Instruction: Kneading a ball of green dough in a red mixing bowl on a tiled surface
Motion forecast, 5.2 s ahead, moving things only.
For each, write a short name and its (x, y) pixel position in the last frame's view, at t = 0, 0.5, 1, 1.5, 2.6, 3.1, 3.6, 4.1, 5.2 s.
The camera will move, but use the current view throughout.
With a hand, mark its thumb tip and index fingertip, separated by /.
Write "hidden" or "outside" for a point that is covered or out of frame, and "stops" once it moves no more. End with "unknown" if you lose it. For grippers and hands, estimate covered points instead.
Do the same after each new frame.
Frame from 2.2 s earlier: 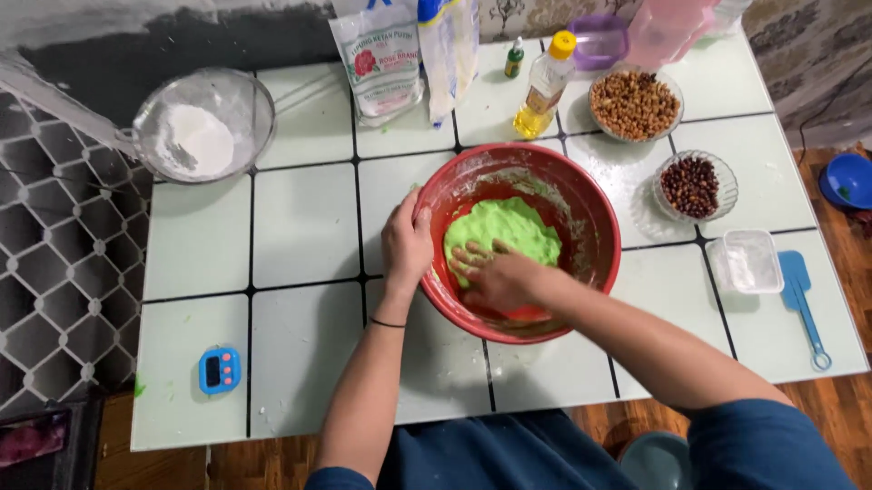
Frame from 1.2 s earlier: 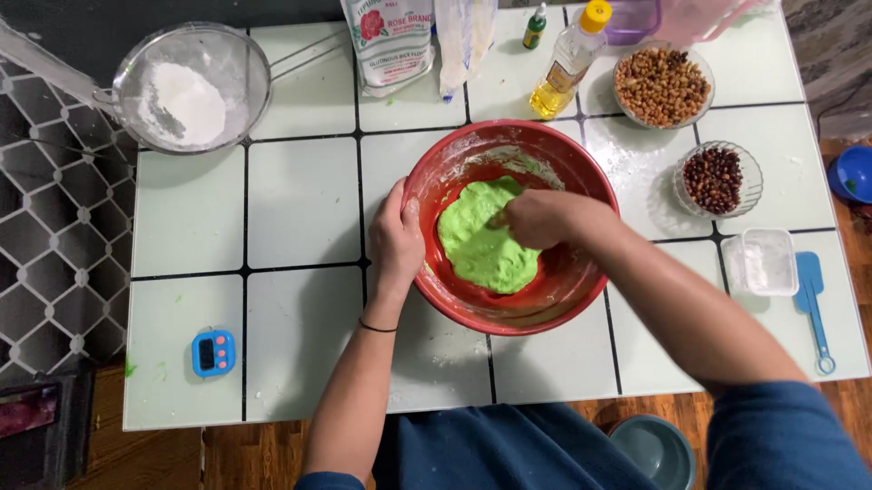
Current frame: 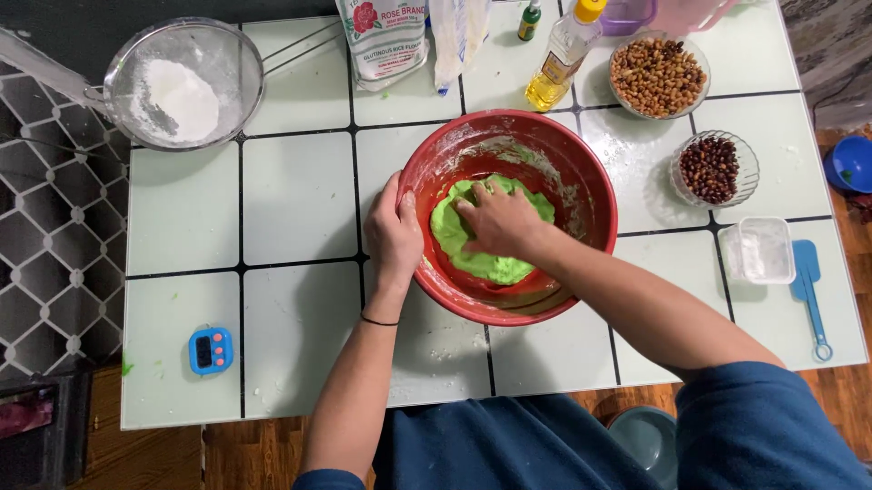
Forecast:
green dough: (490, 230) (494, 177) (498, 241) (488, 228) (498, 223) (493, 194) (504, 224) (490, 218) (496, 221)
left hand: (407, 195)/(401, 171) (403, 188)/(399, 162) (415, 195)/(411, 167) (415, 193)/(409, 166) (416, 191)/(414, 164) (416, 194)/(411, 168) (419, 194)/(418, 166) stops
right hand: (464, 254)/(458, 206) (530, 192)/(522, 163) (508, 294)/(478, 230) (443, 238)/(450, 217) (466, 244)/(467, 213) (476, 176)/(481, 153) (528, 244)/(509, 216) (453, 220)/(448, 210) (462, 258)/(458, 221)

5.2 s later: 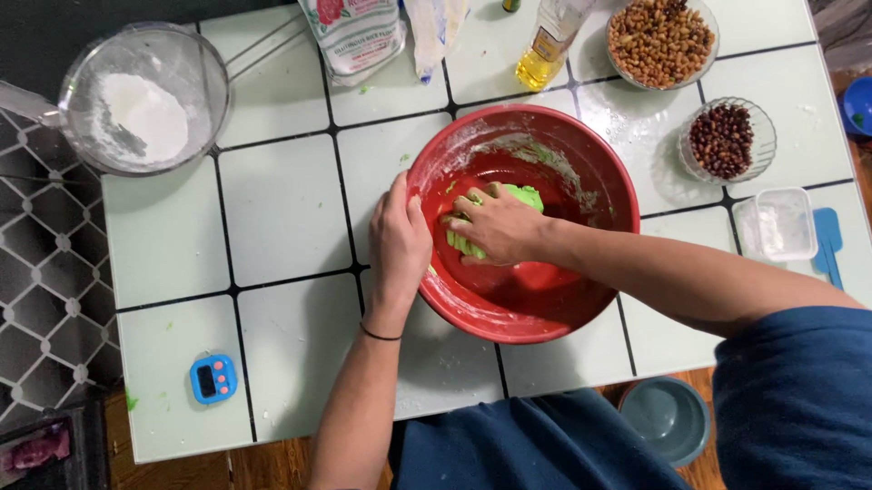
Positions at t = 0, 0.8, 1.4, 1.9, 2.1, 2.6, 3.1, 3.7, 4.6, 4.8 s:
green dough: (495, 220) (510, 242) (475, 229) (509, 232) (505, 238) (487, 223) (504, 203) (465, 213) (476, 232) (448, 221)
red mixing bowl: (523, 223) (525, 224) (525, 223) (526, 225) (526, 223) (527, 220) (491, 208) (497, 213) stops
left hand: (413, 199)/(408, 170) (414, 202)/(411, 173) (411, 201)/(408, 173) (417, 201)/(412, 171) (415, 203)/(411, 174) (415, 201)/(410, 171) (387, 185)/(378, 155) stops
right hand: (462, 263)/(454, 224) (511, 251)/(522, 212) (459, 228)/(440, 209) (519, 248)/(533, 217) (524, 277)/(505, 192) (463, 246)/(443, 217) (505, 226)/(503, 173) (447, 259)/(434, 220) (501, 237)/(504, 199) (447, 276)/(418, 214)

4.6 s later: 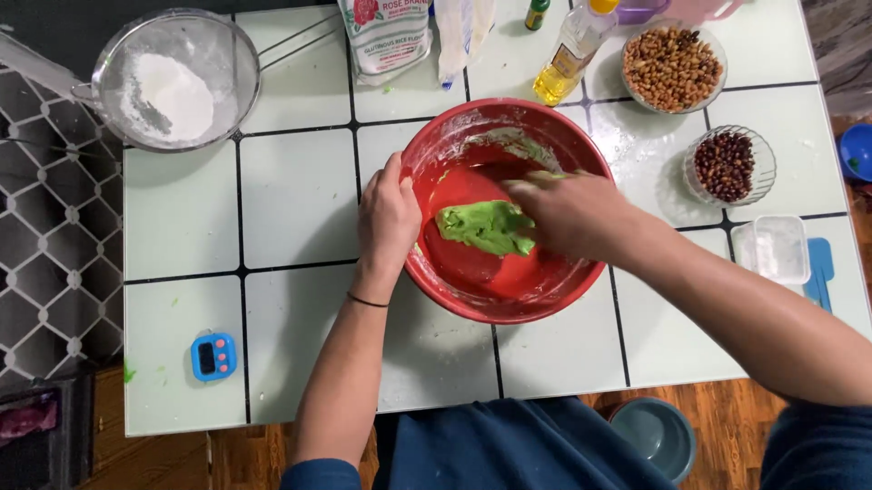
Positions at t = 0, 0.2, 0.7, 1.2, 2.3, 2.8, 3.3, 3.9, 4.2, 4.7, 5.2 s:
green dough: (486, 227) (459, 217) (476, 210) (495, 226) (515, 227) (514, 229) (491, 210) (499, 223) (493, 209) (518, 182) (497, 245)
red mixing bowl: (505, 211) (509, 210) (512, 211) (510, 213) (516, 213) (518, 217) stops
right hand: (510, 233)/(515, 198) (453, 269)/(430, 209) (452, 201)/(449, 167) (517, 257)/(517, 198) (527, 237)/(541, 207) (479, 274)/(472, 232) (457, 200)/(456, 170) (479, 276)/(471, 211) (449, 227)/(448, 204) (527, 167)/(524, 142) (495, 284)/(477, 248)

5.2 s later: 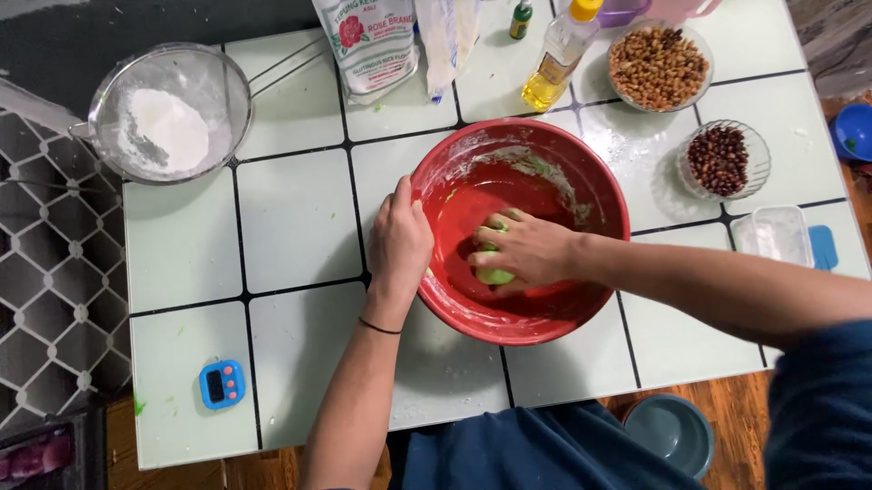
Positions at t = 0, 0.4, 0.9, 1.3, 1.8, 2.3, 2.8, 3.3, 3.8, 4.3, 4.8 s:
green dough: (497, 255) (481, 231) (513, 252) (514, 258) (491, 228) (508, 254) (493, 241) (492, 204) (497, 246) (488, 230) (511, 247)
right hand: (498, 294)/(478, 259) (441, 243)/(426, 214) (538, 254)/(538, 231) (494, 301)/(476, 259) (452, 214)/(454, 198) (518, 285)/(512, 211) (449, 253)/(447, 230) (504, 226)/(504, 180) (478, 299)/(469, 221) (454, 213)/(461, 194) (538, 285)/(535, 285)

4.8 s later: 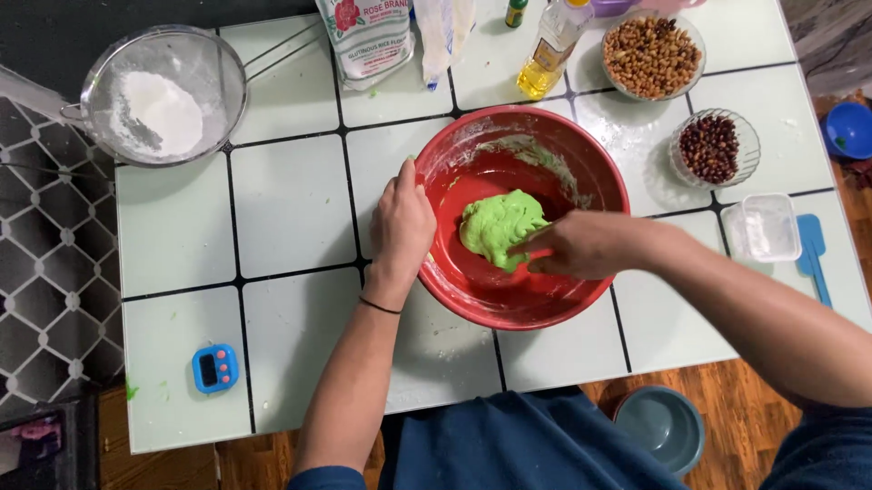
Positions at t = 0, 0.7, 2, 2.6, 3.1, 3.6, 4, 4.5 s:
green dough: (501, 229) (472, 215) (496, 181) (510, 202) (489, 203) (508, 267) (487, 249) (496, 206)
right hand: (527, 266)/(525, 267) (460, 217)/(451, 187) (489, 173)/(489, 145) (513, 267)/(493, 186) (478, 205)/(468, 170) (491, 268)/(484, 208) (457, 250)/(475, 222) (525, 271)/(511, 243)

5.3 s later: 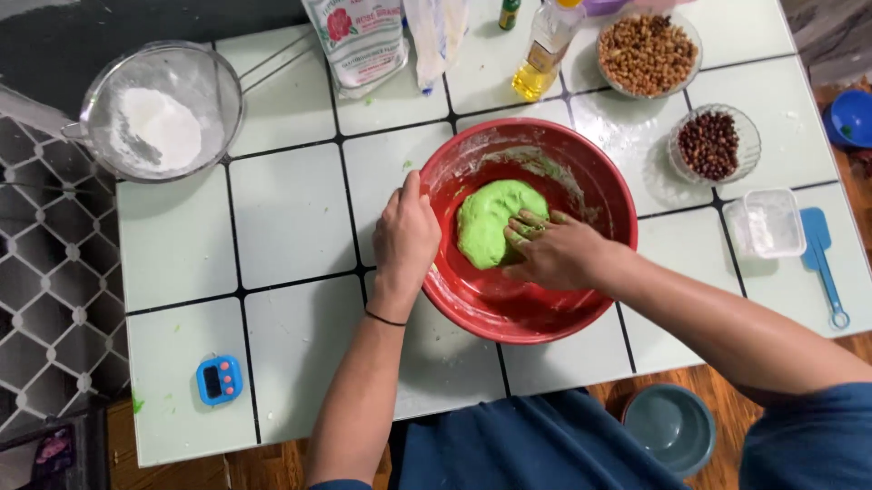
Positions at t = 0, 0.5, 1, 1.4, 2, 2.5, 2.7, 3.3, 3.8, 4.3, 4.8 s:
green dough: (499, 222) (494, 233) (496, 234) (503, 231) (527, 174) (523, 231) (510, 234) (514, 232) (502, 225) (520, 237) (513, 232)
right hand: (497, 274)/(508, 232) (459, 302)/(456, 264) (509, 256)/(504, 211) (498, 276)/(483, 225) (546, 179)/(532, 143) (541, 239)/(531, 214) (521, 245)/(490, 223) (527, 265)/(517, 234) (486, 265)/(473, 218) (546, 278)/(565, 282) (513, 245)/(531, 211)

